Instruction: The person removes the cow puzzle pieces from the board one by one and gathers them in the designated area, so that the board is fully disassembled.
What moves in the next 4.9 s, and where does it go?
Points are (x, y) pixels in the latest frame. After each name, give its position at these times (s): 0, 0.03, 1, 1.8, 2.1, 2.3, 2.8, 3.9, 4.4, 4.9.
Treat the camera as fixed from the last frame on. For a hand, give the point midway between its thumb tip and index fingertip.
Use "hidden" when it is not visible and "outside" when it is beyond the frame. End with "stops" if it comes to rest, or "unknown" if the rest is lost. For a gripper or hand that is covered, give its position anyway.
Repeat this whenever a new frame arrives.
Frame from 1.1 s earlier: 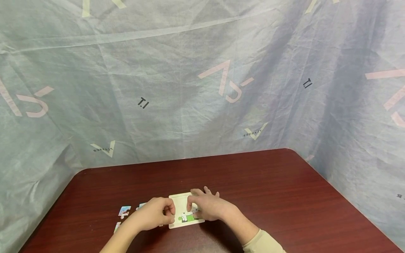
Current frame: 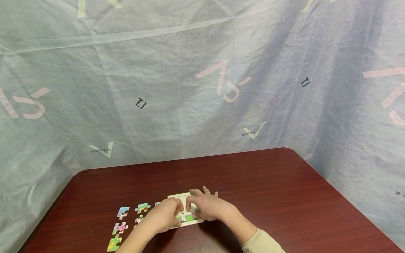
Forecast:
green puzzle piece with cow legs: (187, 218) (187, 218) (186, 217) (186, 216) (188, 217) (188, 218) (183, 213) (142, 233) (136, 240) (135, 239)
left hand: (184, 219) (184, 219) (183, 219) (183, 219) (183, 217) (184, 218) (180, 210) (140, 229) (135, 235) (134, 236)

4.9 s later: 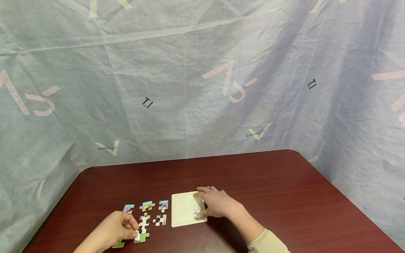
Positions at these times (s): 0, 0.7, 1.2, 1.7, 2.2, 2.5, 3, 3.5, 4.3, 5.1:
white and green corner puzzle piece: (198, 214) (198, 214) (198, 214) (198, 214) (198, 214) (198, 214) (198, 213) (198, 213) (196, 212) (178, 216)
left hand: (139, 234) (140, 231) (154, 220) (180, 216) (193, 214) (198, 213) (197, 216) (198, 216) (196, 212) (178, 216)

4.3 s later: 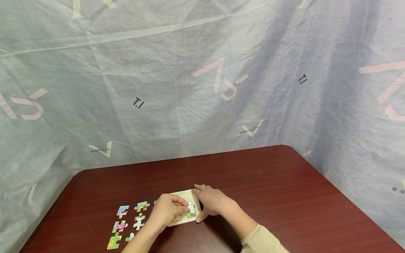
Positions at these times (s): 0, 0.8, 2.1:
white and green corner puzzle piece: (191, 210) (173, 215) hidden
left hand: (191, 210) (172, 215) unknown

